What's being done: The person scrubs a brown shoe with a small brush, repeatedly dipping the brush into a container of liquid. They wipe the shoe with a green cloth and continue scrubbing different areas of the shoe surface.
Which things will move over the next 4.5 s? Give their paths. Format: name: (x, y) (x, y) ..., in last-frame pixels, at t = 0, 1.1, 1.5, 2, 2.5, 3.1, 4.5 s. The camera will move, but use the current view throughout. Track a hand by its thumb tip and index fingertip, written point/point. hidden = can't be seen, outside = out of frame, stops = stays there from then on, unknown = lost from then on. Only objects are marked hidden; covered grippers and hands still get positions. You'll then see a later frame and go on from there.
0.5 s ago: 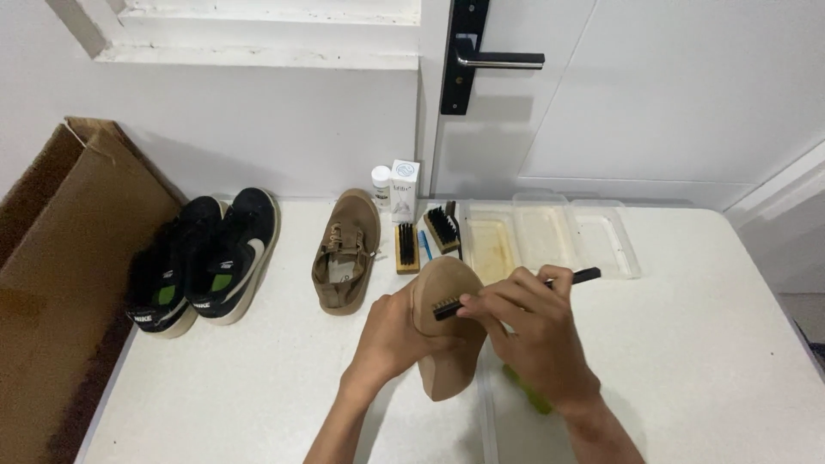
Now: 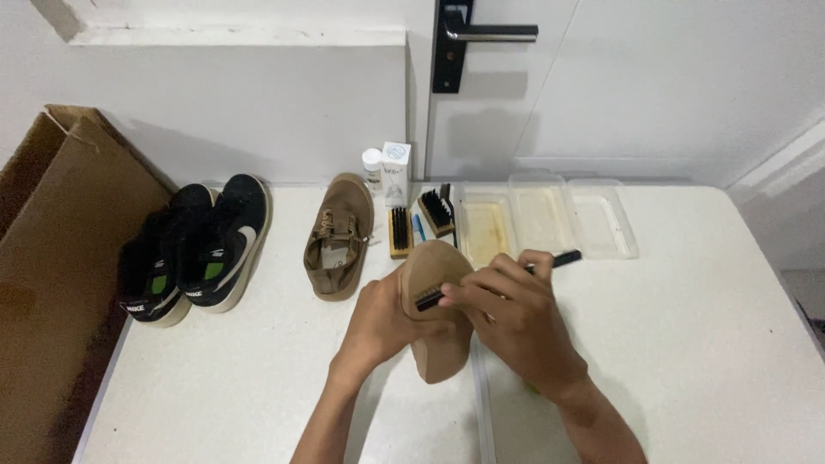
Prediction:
small black long-handled brush: (499, 278) (500, 289) (511, 277) (487, 292) (494, 291) (490, 299) (478, 312)
left hand: (448, 325)/(431, 285) (412, 266)/(440, 252) (427, 264)/(410, 306) (407, 257)/(436, 259) (416, 261)/(401, 301) stops
right hand: (447, 292)/(451, 299) (460, 310)/(478, 322) (462, 296)/(470, 303) (437, 309)/(456, 324) (449, 302)/(448, 318) (443, 312)/(445, 326) (424, 330)/(442, 339)

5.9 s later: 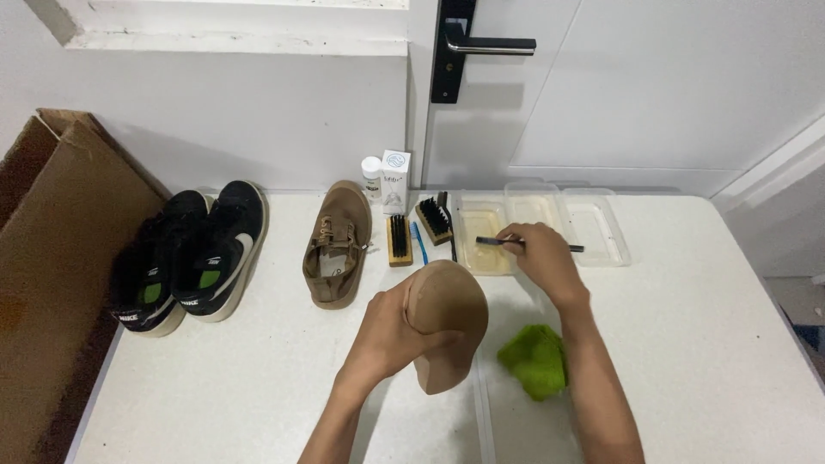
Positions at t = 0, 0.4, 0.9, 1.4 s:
small black long-handled brush: (530, 245) (540, 282) (506, 297) (508, 300)
right hand: (506, 244)/(497, 240) (492, 301)/(490, 291) (469, 313)/(463, 324) (470, 313)/(465, 326)

